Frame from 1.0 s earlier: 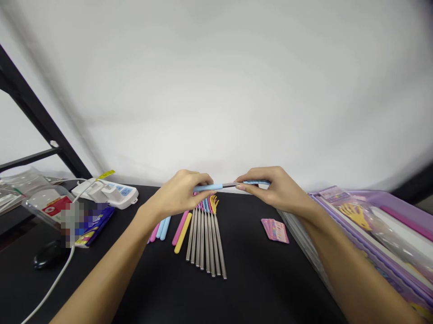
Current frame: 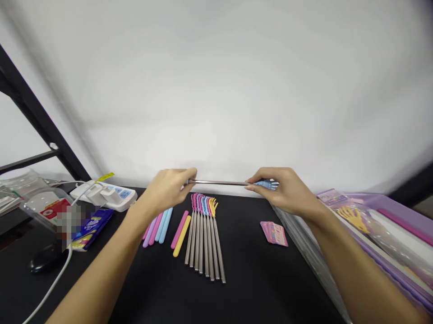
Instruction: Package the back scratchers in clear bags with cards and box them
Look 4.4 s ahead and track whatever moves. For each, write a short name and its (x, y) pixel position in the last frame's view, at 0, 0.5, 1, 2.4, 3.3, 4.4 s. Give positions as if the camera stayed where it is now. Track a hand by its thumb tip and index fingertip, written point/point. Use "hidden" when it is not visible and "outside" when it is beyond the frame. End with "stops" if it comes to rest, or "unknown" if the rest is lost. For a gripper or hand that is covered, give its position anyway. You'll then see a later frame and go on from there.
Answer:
blue telescopic back scratcher: (213, 183) (211, 182) (194, 179) (168, 180) (226, 181) (208, 183)
left hand: (195, 183)/(195, 182) (205, 182)/(203, 185) (203, 177)/(202, 181) (217, 182)/(216, 186) (196, 178)/(191, 182) (195, 179)/(192, 185)
right hand: (249, 185)/(248, 187) (249, 184)/(249, 185) (242, 184)/(244, 185) (234, 190)/(235, 185) (255, 187)/(263, 185) (263, 190)/(271, 189)

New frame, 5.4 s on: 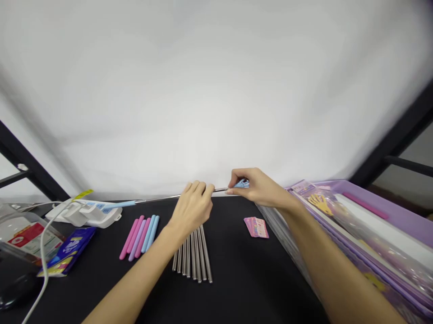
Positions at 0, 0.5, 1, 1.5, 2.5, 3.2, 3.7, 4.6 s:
blue telescopic back scratcher: (179, 195) (198, 188) (204, 189) (203, 195) (172, 181) (168, 184) (195, 191) (210, 194)
left hand: (206, 194)/(210, 193) (197, 189)/(198, 189) (181, 190)/(182, 195) (186, 195)/(188, 199) (161, 177)/(163, 181) (182, 184)/(187, 182) (192, 191)/(199, 185) (203, 199)/(204, 193)
right hand: (227, 190)/(234, 190) (231, 189)/(237, 189) (226, 189)/(232, 190) (215, 196)/(221, 196) (242, 186)/(249, 185) (226, 189)/(233, 189) (231, 188)/(240, 188) (223, 195)/(227, 193)

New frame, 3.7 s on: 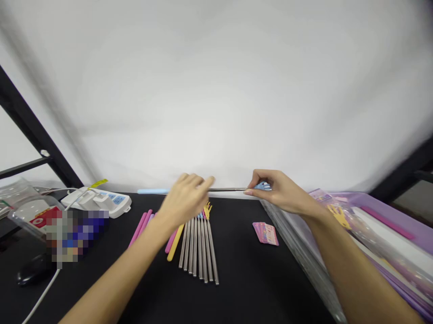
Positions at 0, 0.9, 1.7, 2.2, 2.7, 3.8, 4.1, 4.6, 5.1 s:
blue telescopic back scratcher: (206, 190) (222, 194) (227, 208) (217, 193) (208, 188) (205, 195) (205, 200) (206, 196) (217, 195)
clear plastic bag: hidden hidden (301, 242) (269, 209) (253, 182) (268, 165) (276, 162) (270, 161) (261, 164)
clear plastic bag: hidden hidden hidden (284, 259) (273, 257) stops
left hand: (203, 190)/(210, 184) (214, 199)/(215, 193) (218, 211)/(220, 207) (212, 198)/(214, 198) (203, 193)/(207, 195) (205, 194)/(199, 206) (204, 201)/(192, 210) (204, 197)/(204, 202) (214, 197)/(213, 181)
right hand: (245, 190)/(254, 191) (236, 196)/(239, 195) (301, 215)/(298, 215) (259, 188)/(260, 189) (252, 182)/(257, 163) (259, 163)/(262, 169) (266, 161)/(270, 168) (262, 165)/(263, 170) (247, 167)/(247, 172)

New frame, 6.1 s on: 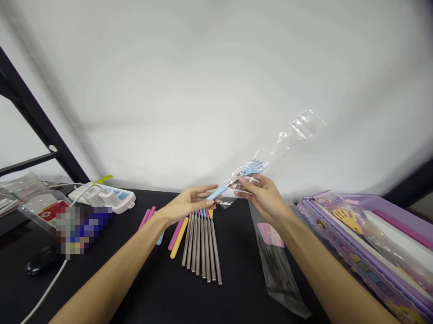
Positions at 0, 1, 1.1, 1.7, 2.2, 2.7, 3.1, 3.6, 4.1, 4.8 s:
blue telescopic back scratcher: (234, 181) (244, 170) (245, 168) (239, 173) (241, 166) (219, 214) (220, 225) (226, 255) (248, 269) (249, 273)
clear plastic bag: (269, 156) (244, 173) (248, 170) (242, 176) (245, 165) (218, 204) (222, 224) (229, 253) (250, 266) (251, 269)
clear plastic bag: (276, 261) (276, 261) (276, 261) (276, 261) (276, 261) (276, 261) (276, 261) (275, 257) (319, 264) hidden
left hand: (215, 203)/(219, 186) (223, 202)/(219, 214) (225, 209)/(219, 209) (221, 242)/(225, 215) (227, 203)/(218, 203) (216, 185)/(216, 171) (208, 178)/(202, 169) (224, 200)/(214, 180) (244, 214)/(242, 193) (247, 219)/(242, 193)
right hand: (239, 176)/(239, 175) (230, 181)/(228, 187) (232, 180)/(231, 184) (228, 186)/(227, 189) (228, 188)/(228, 193) (223, 246)/(227, 233) (231, 269)/(230, 255) (269, 245)/(281, 239) (341, 249)/(335, 242) (281, 252)/(272, 224)

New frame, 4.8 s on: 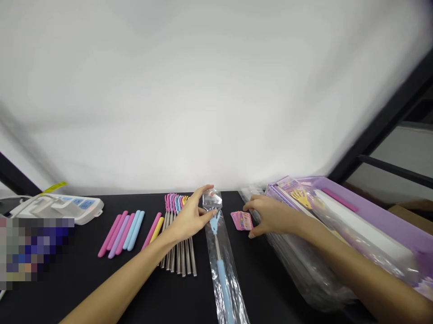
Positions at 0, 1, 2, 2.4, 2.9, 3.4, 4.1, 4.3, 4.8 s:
blue telescopic back scratcher: (221, 261) (220, 262) (217, 261) (216, 258) (215, 258) (216, 259) (243, 222) (294, 211) (348, 227)
clear plastic bag: (223, 257) (222, 257) (219, 253) (218, 253) (217, 252) (218, 252) (246, 224) (291, 210) (348, 227)
small pink card: (244, 221) (244, 218) (221, 188) (219, 189) (218, 186) (217, 196) (207, 166) (242, 160) hidden
left hand: (218, 211)/(215, 186) (221, 214)/(218, 190) (222, 214)/(214, 176) (220, 209)/(207, 174) (220, 207)/(207, 171) (221, 210)/(208, 172) (218, 177)/(204, 155) (252, 171)/(234, 149) (293, 213)/(298, 207)
right hand: (251, 236)/(244, 212) (248, 228)/(252, 221) (223, 187)/(215, 183) (220, 190)/(224, 188) (220, 187)/(218, 184) (219, 192)/(221, 185) (232, 209)/(241, 200) (275, 201)/(274, 195) (336, 217)/(329, 212)

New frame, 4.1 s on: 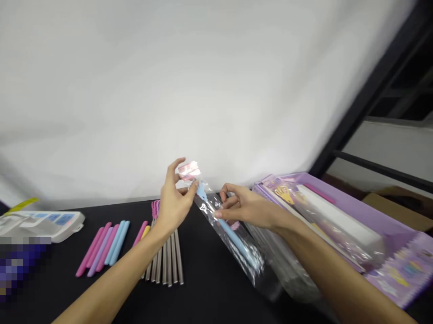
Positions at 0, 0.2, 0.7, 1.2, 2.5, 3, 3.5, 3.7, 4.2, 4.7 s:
blue telescopic back scratcher: (225, 226) (273, 210) (327, 219) stops
clear plastic bag: (228, 227) (271, 209) (327, 219) stops
small pink card: (189, 171) (222, 163) hidden hidden hidden hidden hidden hidden hidden hidden
yellow-claw metal back scratcher: hidden hidden hidden hidden (178, 234) (184, 187) (203, 177) (206, 173) (213, 174) (219, 182)
yellow handle grip: (142, 242) (142, 242) (142, 242) (142, 242) (142, 242) (146, 236) (176, 229) (175, 222) (175, 210) (179, 208)
left hand: (202, 182)/(187, 160) (235, 173)/(217, 152) (277, 211)/(281, 204) (240, 230)/(231, 206) (136, 241)/(135, 240) (156, 224)/(152, 230) (182, 211)/(175, 219) (182, 199)/(180, 209) (187, 202)/(189, 214) (191, 207)/(190, 218)
right hand: (215, 213)/(225, 202) (257, 201)/(257, 195) (317, 211)/(311, 206) (266, 219)/(259, 212) (180, 226)/(179, 215) (186, 181)/(190, 184) (201, 166)/(208, 168) (203, 164)/(211, 165) (206, 166)/(214, 165) (208, 175)/(220, 175)

